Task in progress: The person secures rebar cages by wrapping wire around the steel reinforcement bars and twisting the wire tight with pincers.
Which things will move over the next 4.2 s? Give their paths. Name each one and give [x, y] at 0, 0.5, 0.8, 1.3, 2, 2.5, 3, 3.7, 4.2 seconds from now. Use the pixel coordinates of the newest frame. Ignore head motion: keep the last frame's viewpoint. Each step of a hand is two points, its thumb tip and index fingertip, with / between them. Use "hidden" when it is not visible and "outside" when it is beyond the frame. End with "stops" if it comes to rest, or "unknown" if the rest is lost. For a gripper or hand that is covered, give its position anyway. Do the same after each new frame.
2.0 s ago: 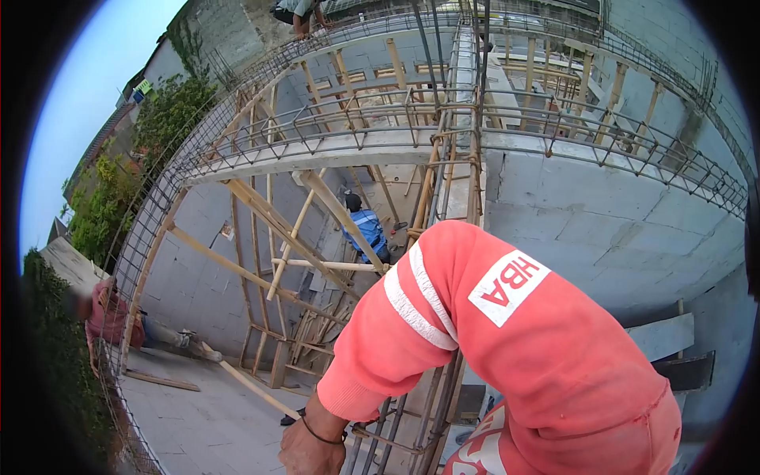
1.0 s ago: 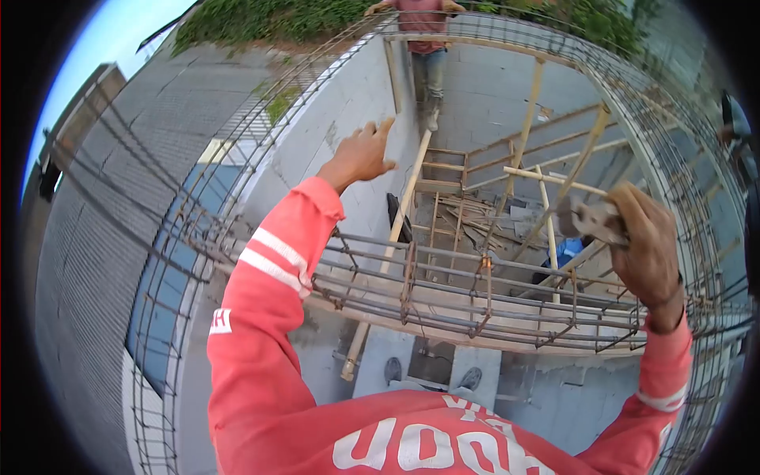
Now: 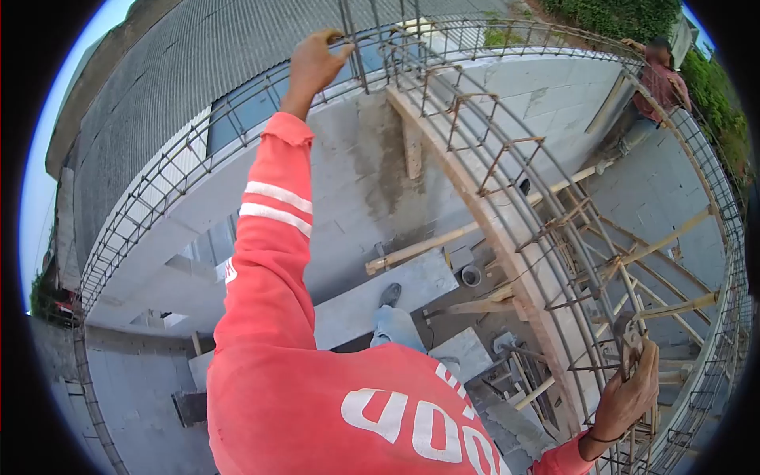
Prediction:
metal pincers: [627, 341] [634, 357] [654, 358] [463, 247] [323, 147] [272, 42] [217, 114] [193, 144] [193, 144]
short piece of thin tie wire: hidden hidden hidden hidden [274, 120] [242, 164] [197, 194] [187, 184] [208, 183]
left hand: [352, 46]/[340, 34] [298, 90]/[284, 76] [295, 90]/[282, 75] [295, 90]/[284, 72] [276, 118]/[283, 124] [240, 157]/[243, 155] [199, 199]/[200, 196] [180, 182]/[185, 181] [188, 177]/[200, 176]
right hand: [631, 362]/[646, 342] [635, 378]/[654, 354] [644, 387]/[665, 361] [427, 250]/[440, 240] [309, 143]/[315, 147] [248, 39]/[250, 48] [194, 114]/[206, 117] [193, 192]/[202, 195] [221, 184]/[227, 189]

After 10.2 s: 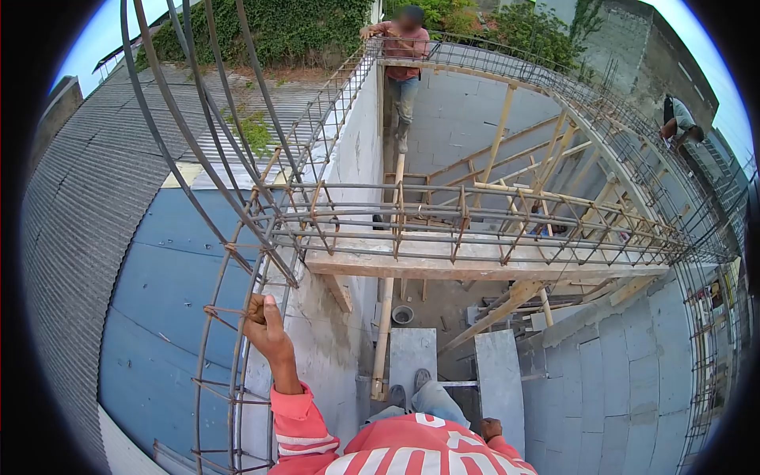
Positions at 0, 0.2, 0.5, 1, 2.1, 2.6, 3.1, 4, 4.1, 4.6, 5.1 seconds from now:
short piece of thin tie wire: hidden hidden hidden hidden hidden hidden hidden hidden hidden [378, 148] [409, 142]
right hand: [480, 420]/[479, 420] [476, 420]/[476, 419] [473, 424]/[473, 423] [509, 376]/[506, 377] unknown

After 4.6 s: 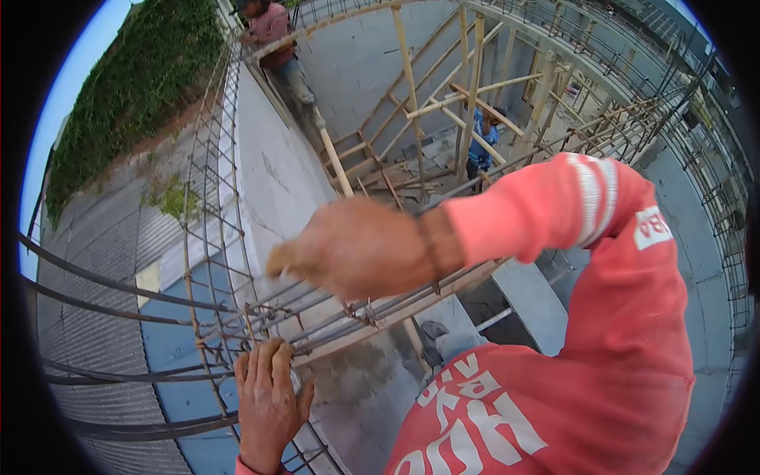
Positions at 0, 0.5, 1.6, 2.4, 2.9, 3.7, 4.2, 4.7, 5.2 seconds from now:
short piece of thin tie wire: [261, 278] [295, 229] hidden [439, 337] [366, 389] [281, 407] [285, 408] [276, 405] [280, 393]
left hand: [307, 383]/[287, 347] [312, 383]/[291, 327] [325, 385]/[292, 328] [418, 340]/[414, 330] [354, 433]/[337, 428] [285, 419]/[273, 418] [277, 412]/[269, 407] [277, 399]/[272, 389] [277, 400]/[275, 389]
right hand: [304, 276]/[286, 266] [342, 238]/[322, 221] [706, 95]/[664, 29] [466, 335]/[455, 331] [389, 372]/[380, 368] [279, 395]/[275, 391] [305, 411]/[304, 406] [279, 415]/[278, 411] [283, 385]/[287, 388]

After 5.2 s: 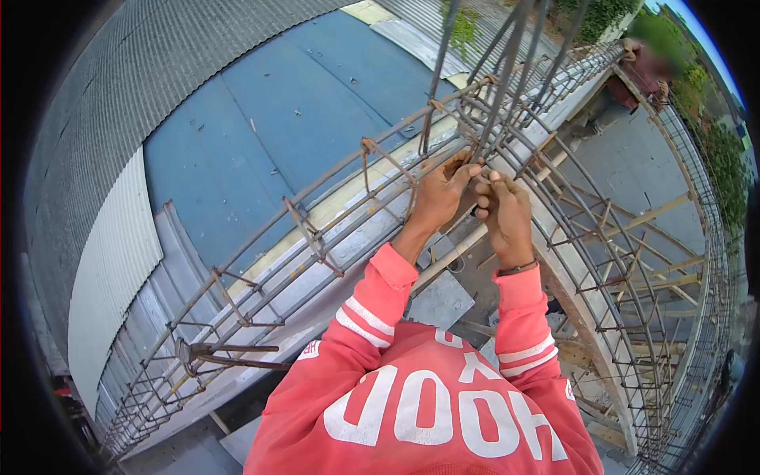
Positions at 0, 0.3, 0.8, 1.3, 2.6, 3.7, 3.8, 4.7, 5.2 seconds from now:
metal pincers: [223, 353] [223, 353] [223, 353] [223, 353] [473, 318] [501, 211] [500, 209] [501, 207] [495, 209]
left hand: [478, 167]/[479, 163] [479, 170]/[479, 161] [474, 164]/[479, 156] [465, 155]/[471, 147] [468, 160]/[473, 155] [473, 164]/[475, 157] stops
right hand: [495, 173]/[486, 177] [449, 239]/[455, 210] [242, 361]/[223, 333] [234, 341]/[224, 313] [481, 316]/[458, 301] [517, 253]/[523, 209] [518, 252]/[525, 208] [522, 241]/[529, 197] [513, 248]/[523, 206]

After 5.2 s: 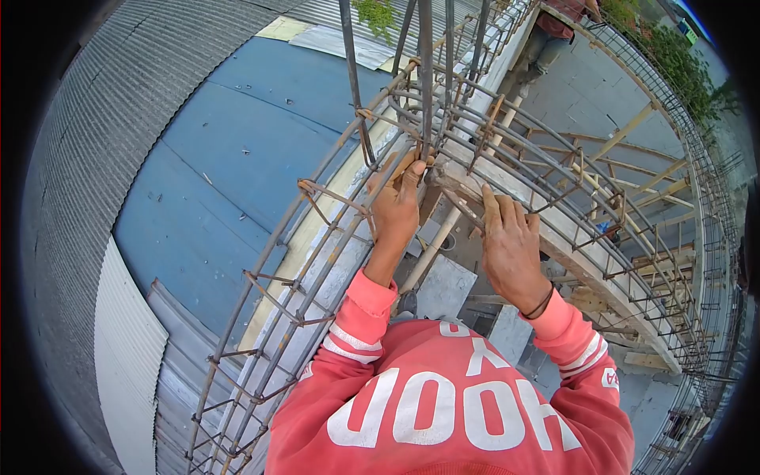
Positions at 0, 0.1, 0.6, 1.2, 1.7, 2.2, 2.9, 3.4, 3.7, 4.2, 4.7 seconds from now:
metal pincers: [463, 196] [462, 194] [467, 198] [479, 176] [476, 175] [471, 182] [473, 176] [471, 182] [472, 195] [470, 200] [473, 227]
short piece of thin tie wire: [427, 163] [428, 161] [430, 163] [430, 161] [428, 160] [427, 160] [430, 160] [424, 163] [426, 167] [426, 177] [429, 188]
left hand: [422, 163]/[422, 150] [422, 164]/[422, 150] [422, 163]/[422, 150] [421, 161]/[423, 153] [421, 163]/[421, 156] [419, 163]/[416, 156] [421, 164]/[418, 154] [422, 161]/[422, 163] [423, 162]/[423, 159] [421, 184]/[402, 163] [457, 184]/[480, 170]
right hand: [494, 232]/[491, 186] [494, 228]/[491, 183] [498, 231]/[494, 194] [535, 198]/[515, 151] [524, 199]/[507, 154] [523, 209]/[511, 159] [520, 210]/[514, 162] [518, 206]/[509, 164] [508, 218]/[506, 195] [499, 239]/[500, 202] [475, 260]/[471, 217]

